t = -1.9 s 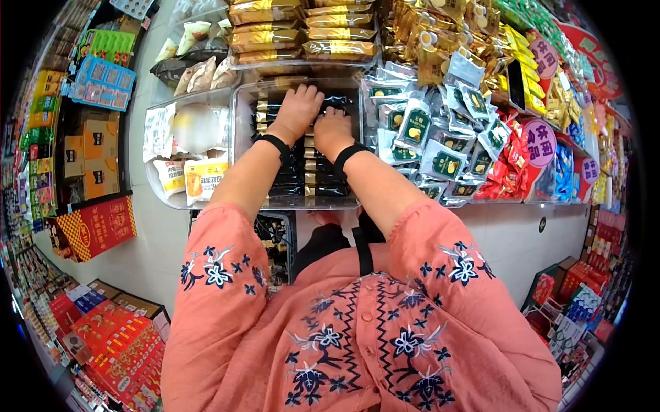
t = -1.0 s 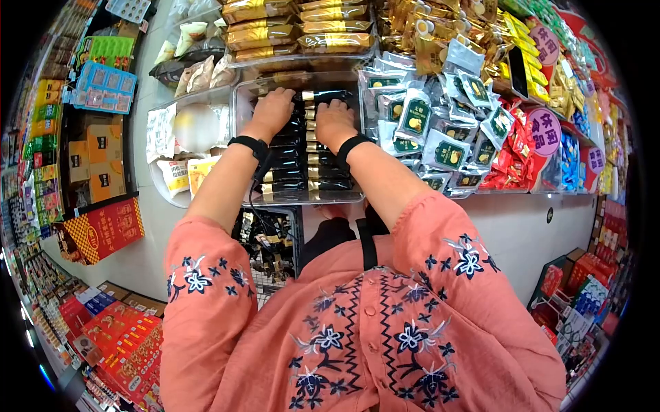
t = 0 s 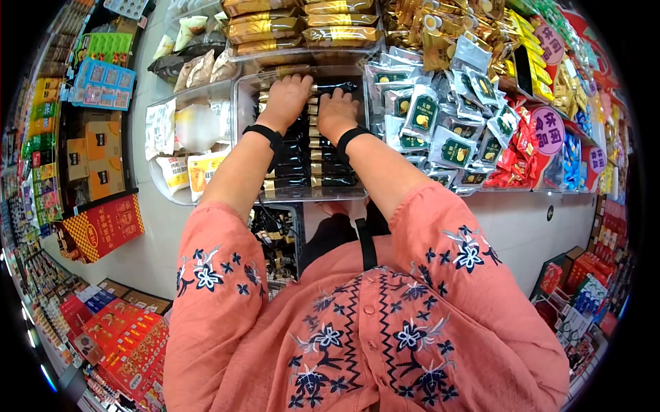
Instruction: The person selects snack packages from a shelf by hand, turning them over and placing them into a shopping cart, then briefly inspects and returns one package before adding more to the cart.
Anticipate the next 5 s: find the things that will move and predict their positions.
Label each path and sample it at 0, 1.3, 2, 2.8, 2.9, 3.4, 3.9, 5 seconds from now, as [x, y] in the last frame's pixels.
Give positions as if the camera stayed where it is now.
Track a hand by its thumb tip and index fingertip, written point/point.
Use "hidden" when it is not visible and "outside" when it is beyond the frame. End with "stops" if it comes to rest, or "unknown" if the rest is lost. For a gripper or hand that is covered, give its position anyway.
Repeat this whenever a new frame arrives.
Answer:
left hand: [307, 91]/[306, 84] [315, 103]/[325, 90] [307, 92]/[300, 85] [312, 84]/[302, 90] [312, 84]/[303, 88] [312, 89]/[302, 90] [304, 102]/[301, 92] [311, 102]/[300, 102]

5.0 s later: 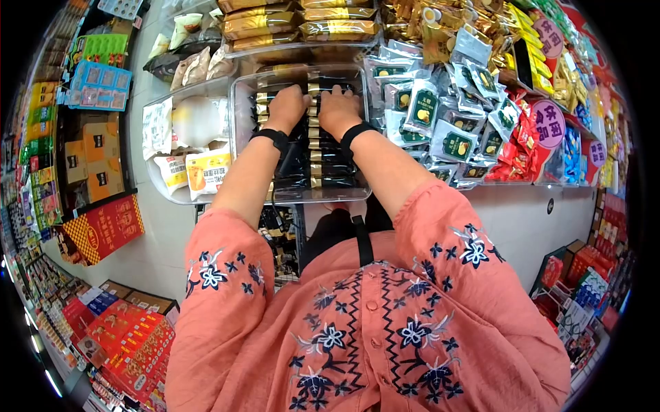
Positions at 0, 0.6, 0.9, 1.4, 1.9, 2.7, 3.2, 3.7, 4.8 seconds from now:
left hand: [309, 97]/[298, 97] [308, 83]/[310, 90] [309, 87]/[307, 91] [307, 95]/[298, 85] [306, 102]/[313, 92] [276, 103]/[278, 98] [222, 160]/[218, 144] [260, 274]/[254, 272] [217, 225]/[223, 231]
right hand: [326, 112]/[328, 99] [326, 110]/[327, 102] [326, 112]/[327, 103] [325, 113]/[328, 104] [324, 108]/[335, 90] [321, 119]/[328, 106] [338, 157]/[335, 140] [303, 225]/[299, 210] [291, 216]/[291, 203]

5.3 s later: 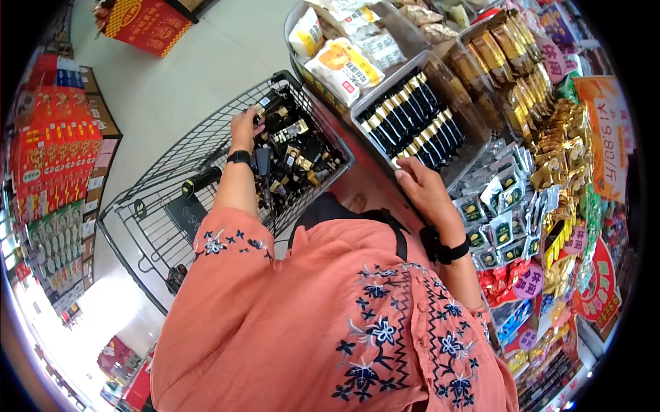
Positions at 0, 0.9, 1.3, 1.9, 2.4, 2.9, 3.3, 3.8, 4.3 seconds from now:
black and gold snack packet: [258, 114] [437, 209] [469, 225] [473, 199] [427, 142] [417, 128] [438, 92] [436, 81] [437, 80]
left hand: [255, 106]/[256, 113] [407, 229]/[431, 239] [460, 255]/[459, 236] [476, 236]/[466, 208] [422, 168]/[417, 146] [410, 132]/[415, 114] [401, 86]/[397, 65] [356, 105]/[350, 89] [359, 110]/[355, 96]
right hand: [400, 173]/[401, 164] [482, 257]/[473, 221] [500, 246]/[488, 227] [505, 225]/[492, 206] [474, 154]/[465, 128] [430, 149]/[433, 131] [452, 109]/[460, 101] [448, 96]/[453, 91] [450, 97]/[454, 90]

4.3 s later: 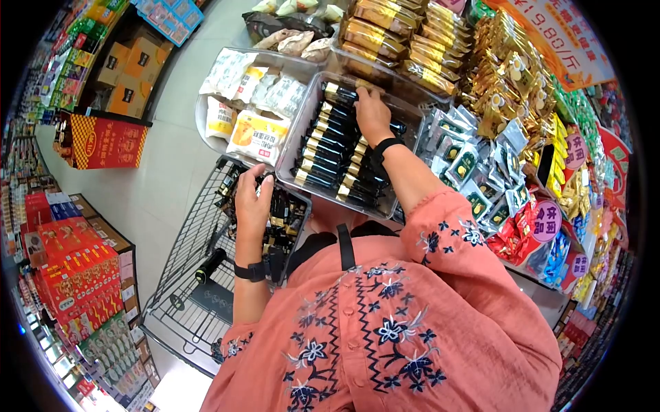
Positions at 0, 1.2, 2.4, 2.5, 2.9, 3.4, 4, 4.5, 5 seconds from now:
black and gold snack packet: hidden hidden hidden hidden hidden [278, 211] [264, 230] [227, 230] [257, 209]
left hand: [268, 178]/[262, 166] [266, 200]/[263, 193] [247, 207]/[244, 205] [249, 208]/[244, 206] [276, 213]/[267, 214] [281, 215]/[277, 219] [259, 226]/[263, 226] [213, 251]/[235, 244] [213, 224]/[255, 217]
right hand: [359, 103]/[359, 94] [349, 111]/[351, 105] [285, 177]/[284, 179] [281, 194]/[282, 197] [288, 211]/[288, 213] [292, 212]/[294, 212] [293, 214]/[292, 216] [248, 207]/[246, 196] [276, 184]/[270, 182]

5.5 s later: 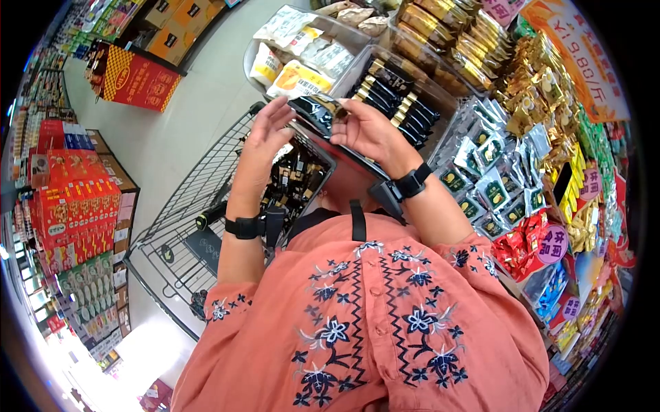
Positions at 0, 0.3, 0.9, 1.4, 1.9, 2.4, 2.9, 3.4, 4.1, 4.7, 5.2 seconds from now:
black and gold snack packet: [316, 113] [325, 98] [324, 104] [333, 101] [334, 97] [386, 70] [390, 76] stops
left hand: [286, 125]/[286, 102] [322, 116]/[321, 108] [317, 108]/[316, 106] [323, 102]/[328, 113] [329, 104]/[333, 108] [319, 104]/[320, 106] [297, 114]/[302, 116] [294, 121]/[297, 123] [293, 132]/[296, 134] [275, 141]/[279, 144] [294, 168]/[291, 175]
right hand: [343, 100]/[328, 104] [327, 116]/[313, 130] [346, 98]/[336, 103] [347, 104]/[345, 109] [352, 110]/[347, 107] [400, 88]/[401, 80] [400, 91]/[402, 80] [396, 91]/[404, 82] [395, 89]/[408, 85] [395, 90]/[413, 85] [394, 99]/[404, 89]

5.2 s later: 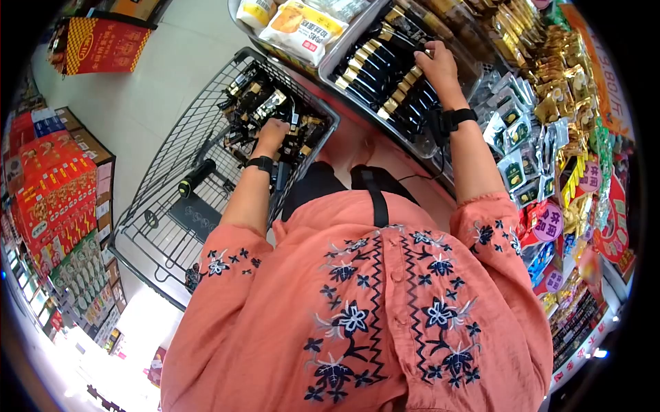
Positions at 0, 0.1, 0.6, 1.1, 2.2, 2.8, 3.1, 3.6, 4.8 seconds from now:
black and gold snack packet: hidden hidden [311, 138] [288, 140] [342, 96] [341, 94] [341, 91] [344, 91] [367, 86]
left hand: [289, 122]/[286, 130] [303, 128]/[295, 131] [324, 138]/[313, 146] [277, 126]/[292, 131] [301, 112]/[339, 112] [308, 116]/[338, 112] [307, 114]/[337, 109] [305, 103]/[337, 103] [333, 114]/[341, 98]
right hand: [416, 53]/[426, 44] [416, 55]/[426, 47] [406, 75]/[407, 71] [378, 80]/[374, 76] [380, 70]/[361, 64] [375, 75]/[359, 56] [377, 74]/[359, 53] [381, 65]/[366, 59] [407, 69]/[392, 61]

